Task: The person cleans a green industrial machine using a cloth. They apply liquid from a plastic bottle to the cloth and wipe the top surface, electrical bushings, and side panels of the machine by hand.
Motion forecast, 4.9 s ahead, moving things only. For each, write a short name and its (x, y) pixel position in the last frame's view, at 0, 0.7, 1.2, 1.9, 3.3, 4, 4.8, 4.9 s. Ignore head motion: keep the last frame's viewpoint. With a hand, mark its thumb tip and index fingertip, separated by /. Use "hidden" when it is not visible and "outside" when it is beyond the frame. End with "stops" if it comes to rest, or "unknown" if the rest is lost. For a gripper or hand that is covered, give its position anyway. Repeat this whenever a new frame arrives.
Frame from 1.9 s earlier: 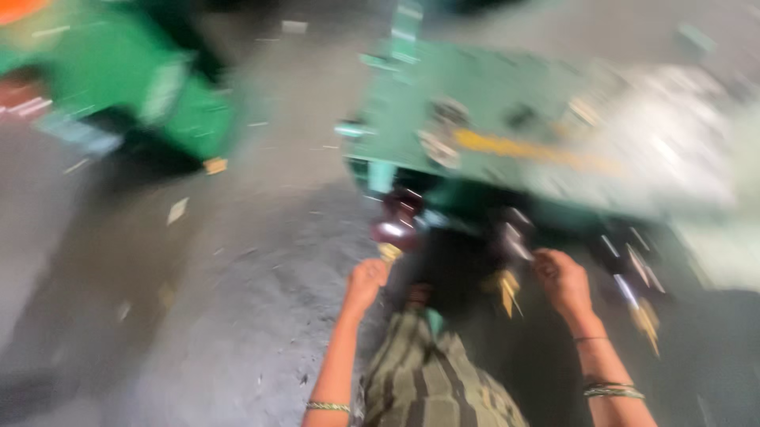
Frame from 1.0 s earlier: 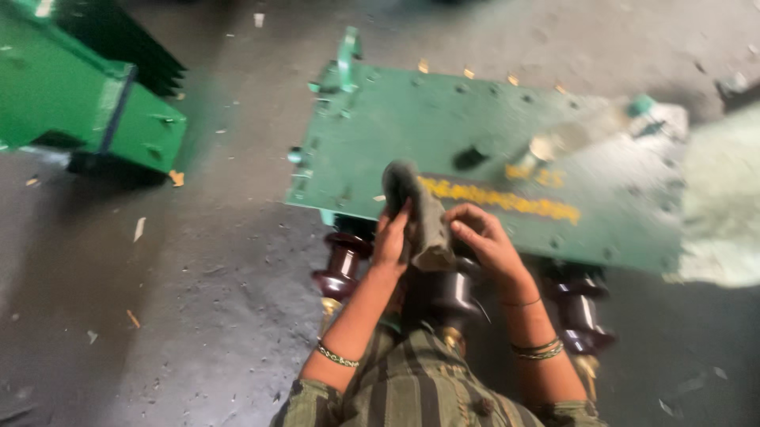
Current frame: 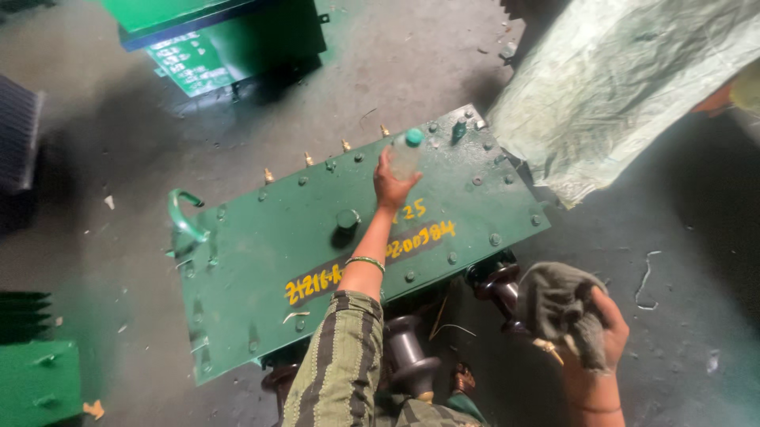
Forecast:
grey cleaning cloth: (562, 308) (535, 320) (494, 342) (414, 407) outside (354, 304) (313, 390) (311, 393)
clear plastic bottle: (403, 161) (394, 396) outside outside outside outside outside outside
teal bottle cap: (413, 138) (359, 355) (437, 425) outside outside (290, 279) stops
left hand: (422, 176)/(383, 143) (394, 406)/(404, 356) outside outside outside outside outside/(275, 422) outside
right hand: (598, 291)/(575, 276) (554, 284)/(529, 291) (524, 304)/(486, 305) (400, 400)/(389, 367) outside (346, 280)/(352, 260) (326, 376)/(314, 384) (313, 389)/(313, 383)

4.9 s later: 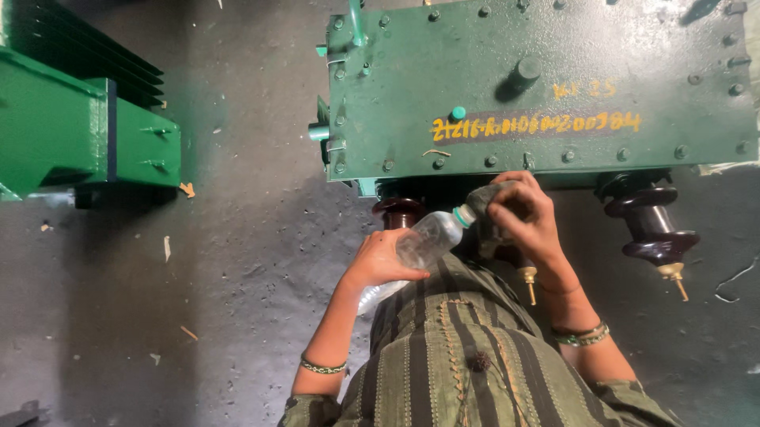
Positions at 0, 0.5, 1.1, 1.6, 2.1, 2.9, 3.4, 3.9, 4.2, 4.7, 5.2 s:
grey cleaning cloth: (490, 213) (502, 222) (525, 197) (500, 182) (528, 157) (453, 124) (499, 142) (472, 132) (445, 139) (498, 170) (556, 283)
clear plastic bottle: (413, 254) (402, 252) (415, 218) (378, 207) (417, 215) (406, 189) (387, 197) (391, 211) (387, 218) (395, 186) (413, 89)
teal bottle cap: (457, 113) (457, 113) (457, 113) (457, 113) (457, 113) (458, 115) (458, 116) (427, 127) (394, 162) (403, 100) (409, 52)
left hand: (425, 276)/(414, 238) (416, 274)/(414, 234) (428, 234)/(425, 200) (404, 199)/(412, 182) (437, 222)/(429, 194) (435, 199)/(410, 160) (409, 207)/(393, 184) (413, 215)/(395, 188) (412, 225)/(397, 186) (410, 174)/(413, 145) (424, 91)/(396, 79)
right hand: (493, 211)/(496, 206) (507, 231)/(499, 214) (522, 199)/(527, 179) (505, 175)/(504, 154) (517, 154)/(518, 137) (450, 113)/(453, 95) (464, 102)/(464, 108) (440, 134)/(431, 125) (418, 168)/(401, 155) (462, 129)/(478, 147) (539, 244)/(556, 244)

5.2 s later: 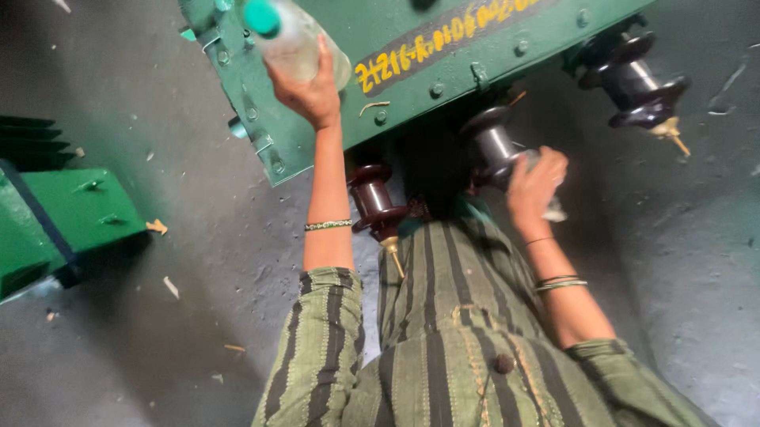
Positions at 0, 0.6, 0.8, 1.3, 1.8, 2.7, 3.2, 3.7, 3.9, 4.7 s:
grey cleaning cloth: (546, 196) (511, 214) (547, 196) (542, 171) (554, 172) (536, 165) (508, 190) (477, 190) (480, 186) (484, 191)
teal bottle cap: (261, 17) (302, 6) stops
left hand: (320, 42)/(279, 42) (339, 68)/(290, 53) (347, 74)/(292, 52) (482, 93)/(483, 59) (498, 90)/(513, 46) (494, 92)/(510, 48) (503, 91)/(514, 44) (500, 95)/(506, 49) stops
right hand: (516, 161)/(535, 153) (528, 154)/(533, 156) (511, 181)/(522, 175) (532, 164)/(540, 141) (504, 170)/(507, 168) (533, 149)/(537, 141) (512, 184)/(528, 182) (529, 165)/(534, 167) (523, 164)/(543, 163) (509, 149)/(517, 147)

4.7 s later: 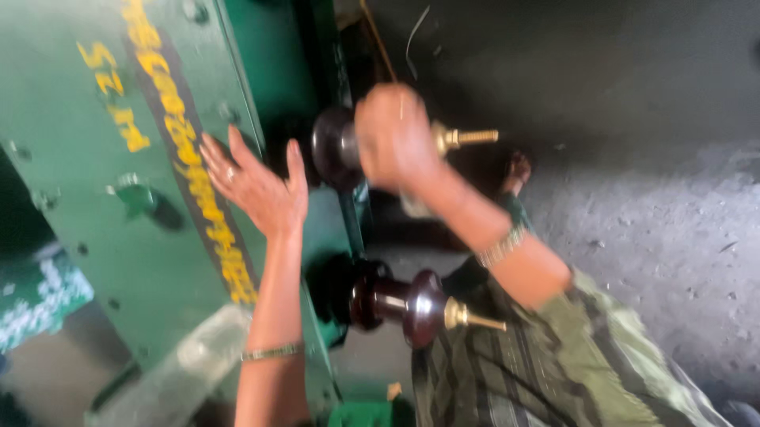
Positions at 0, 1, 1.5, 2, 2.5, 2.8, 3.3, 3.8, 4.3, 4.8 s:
grey cleaning cloth: (413, 202) (365, 192) (408, 185) (425, 88) (404, 132) (358, 95) (362, 100) (329, 155) hidden hidden
left hand: (294, 144)/(229, 129) (284, 147)/(230, 128) (284, 150)/(229, 133) (287, 149)/(230, 130) (289, 149)/(226, 128) (285, 149)/(224, 131) (275, 150)/(225, 133) (278, 155)/(235, 135) (280, 162)/(243, 143) (288, 152)/(244, 132)
right hand: (362, 150)/(361, 139) (444, 149)/(418, 135) (354, 199)/(424, 167) (367, 82)/(370, 74) (383, 206)/(376, 200) (338, 117)/(342, 114) (344, 117)/(332, 120) (317, 153)/(315, 129) (333, 201)/(332, 160) (327, 203)/(325, 159)

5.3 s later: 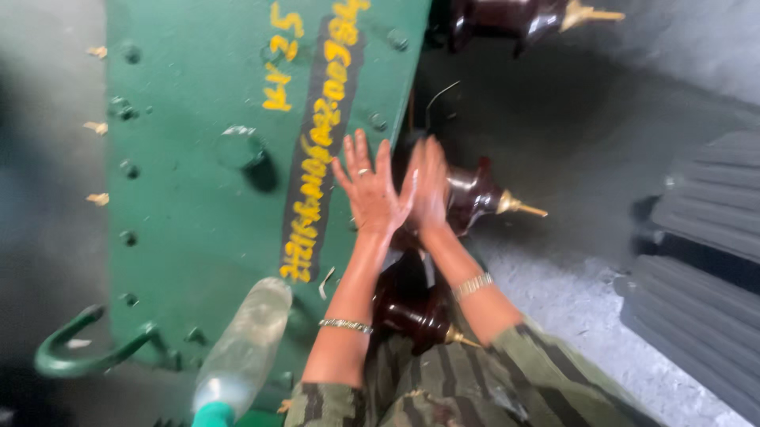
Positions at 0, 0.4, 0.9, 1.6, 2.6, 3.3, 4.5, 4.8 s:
grey cleaning cloth: hidden (438, 187) (449, 194) (443, 183) (456, 155) (450, 161) (466, 163) (413, 239)
left hand: (412, 170)/(383, 142) (416, 169)/(386, 140) (424, 168)/(390, 137) (422, 165)/(388, 136) (398, 159)/(381, 137) (402, 173)/(369, 149) (404, 168)/(375, 142) (426, 231)/(421, 207)
right hand: (412, 172)/(421, 150) (440, 219)/(441, 189) (443, 201)/(462, 167) (446, 199)/(442, 165) (468, 158)/(457, 149) (435, 179)/(430, 160) (463, 156)/(466, 138) (449, 278)/(421, 275)

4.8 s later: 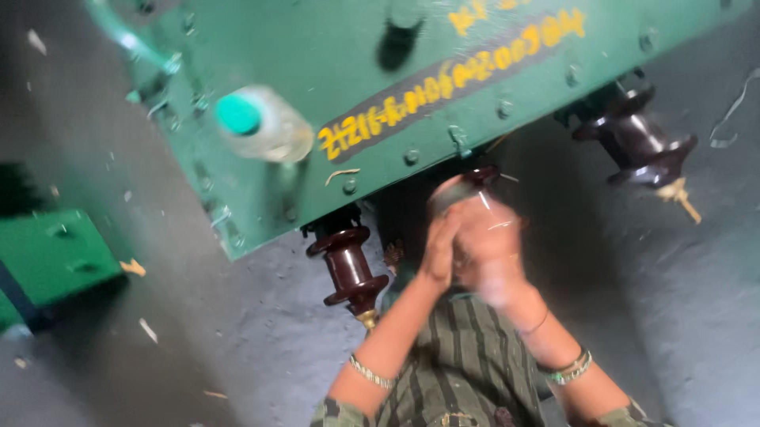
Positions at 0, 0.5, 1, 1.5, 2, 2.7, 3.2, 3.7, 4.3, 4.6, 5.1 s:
grey cleaning cloth: (454, 202) (422, 212) (459, 231) (471, 236) (449, 229) (428, 237) (444, 203) (464, 239) (481, 225) (474, 222) (458, 207)
left hand: (458, 212)/(468, 195) (434, 205)/(420, 206) (463, 183)/(448, 186) (487, 191)/(478, 185) (451, 182)/(444, 182) (492, 216)/(453, 184) (449, 203)/(456, 202) (477, 203)/(456, 209) (502, 215)/(480, 208) (504, 214)/(497, 209) (473, 165)/(438, 180)
right hand: (459, 248)/(452, 219) (593, 67)/(582, 48) (527, 52)/(521, 41) (508, 59)/(514, 25) (516, 59)/(520, 23) (525, 51)/(527, 19) (528, 53)/(529, 23) (504, 68)/(506, 37) stops

